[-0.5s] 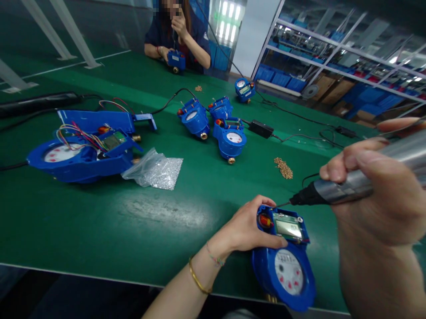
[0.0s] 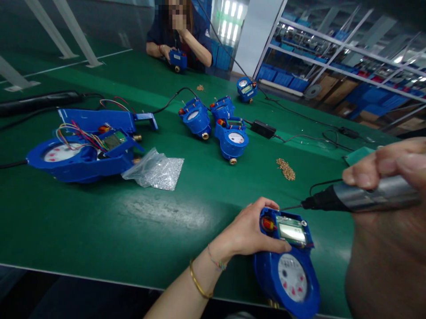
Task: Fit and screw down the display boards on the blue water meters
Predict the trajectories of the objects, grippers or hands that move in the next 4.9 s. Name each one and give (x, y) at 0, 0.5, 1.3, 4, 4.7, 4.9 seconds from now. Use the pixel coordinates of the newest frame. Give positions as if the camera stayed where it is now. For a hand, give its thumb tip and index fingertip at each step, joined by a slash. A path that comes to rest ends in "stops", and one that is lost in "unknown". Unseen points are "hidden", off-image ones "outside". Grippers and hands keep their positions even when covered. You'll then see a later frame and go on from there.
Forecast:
blue water meter with fitted display board: (287, 259) (286, 258) (285, 249) (287, 258) (284, 246) (287, 243)
silver and black electric screwdriver: (377, 179) (380, 177) (380, 160) hidden hidden (374, 160)
left hand: (295, 256)/(280, 210) (296, 257)/(288, 211) (294, 256)/(286, 205) (295, 255)/(284, 216) (300, 259)/(281, 211) (301, 230)/(281, 209)

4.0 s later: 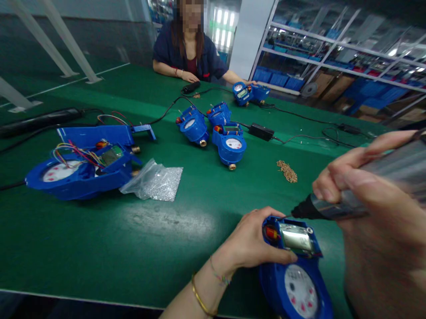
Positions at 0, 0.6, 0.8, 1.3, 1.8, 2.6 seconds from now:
blue water meter with fitted display board: (294, 269) (291, 256) stops
silver and black electric screwdriver: hidden hidden (381, 157) (363, 156) (386, 155) (414, 154)
left hand: (302, 266)/(288, 223) (307, 271)/(285, 217) (306, 241)/(284, 215) (275, 192)/(272, 199) (275, 179)/(269, 174) (270, 182)/(269, 186)

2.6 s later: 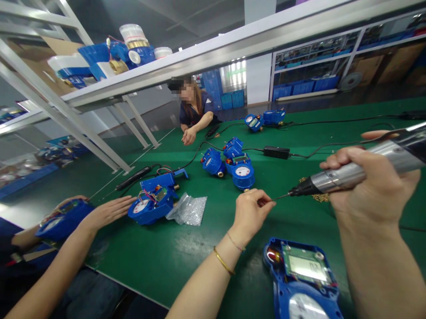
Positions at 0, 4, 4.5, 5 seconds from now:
blue water meter with loose display and wires: (65, 222) (136, 223) (125, 243) outside
left hand: (275, 203)/(273, 207) (150, 194)/(154, 195) (135, 222)/(142, 220) (215, 266)/(218, 268)

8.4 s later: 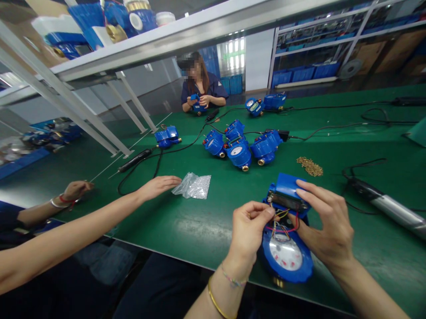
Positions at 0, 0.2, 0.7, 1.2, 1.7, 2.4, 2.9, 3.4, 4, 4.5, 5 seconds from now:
left hand: (281, 208)/(275, 212) (280, 209)/(276, 212) (275, 210)/(273, 209) (272, 209)/(271, 212) (269, 209)/(272, 213) (271, 213)/(265, 178) (279, 216)/(276, 183) (280, 209)/(275, 183) (281, 211)/(275, 186) (275, 208)/(272, 185) (274, 209)/(270, 185)
right hand: (293, 208)/(298, 192) (293, 207)/(298, 191) (291, 207)/(299, 191) (286, 208)/(297, 189) (285, 210)/(297, 189) (285, 212)/(289, 185) (324, 217)/(322, 194) (289, 221)/(289, 221) (290, 210)/(290, 219) (293, 212)/(293, 222) (288, 213)/(290, 214)

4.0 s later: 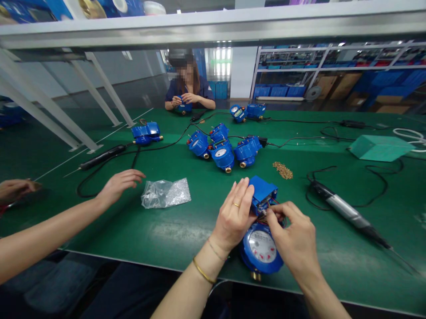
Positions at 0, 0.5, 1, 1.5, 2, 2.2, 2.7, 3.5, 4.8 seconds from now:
left hand: (261, 210)/(256, 186) (255, 208)/(253, 186) (254, 208)/(252, 186) (255, 208)/(253, 187) (253, 207)/(251, 187) (253, 206)/(252, 186) (253, 206)/(252, 186) (253, 205)/(255, 184) (252, 211)/(245, 185)

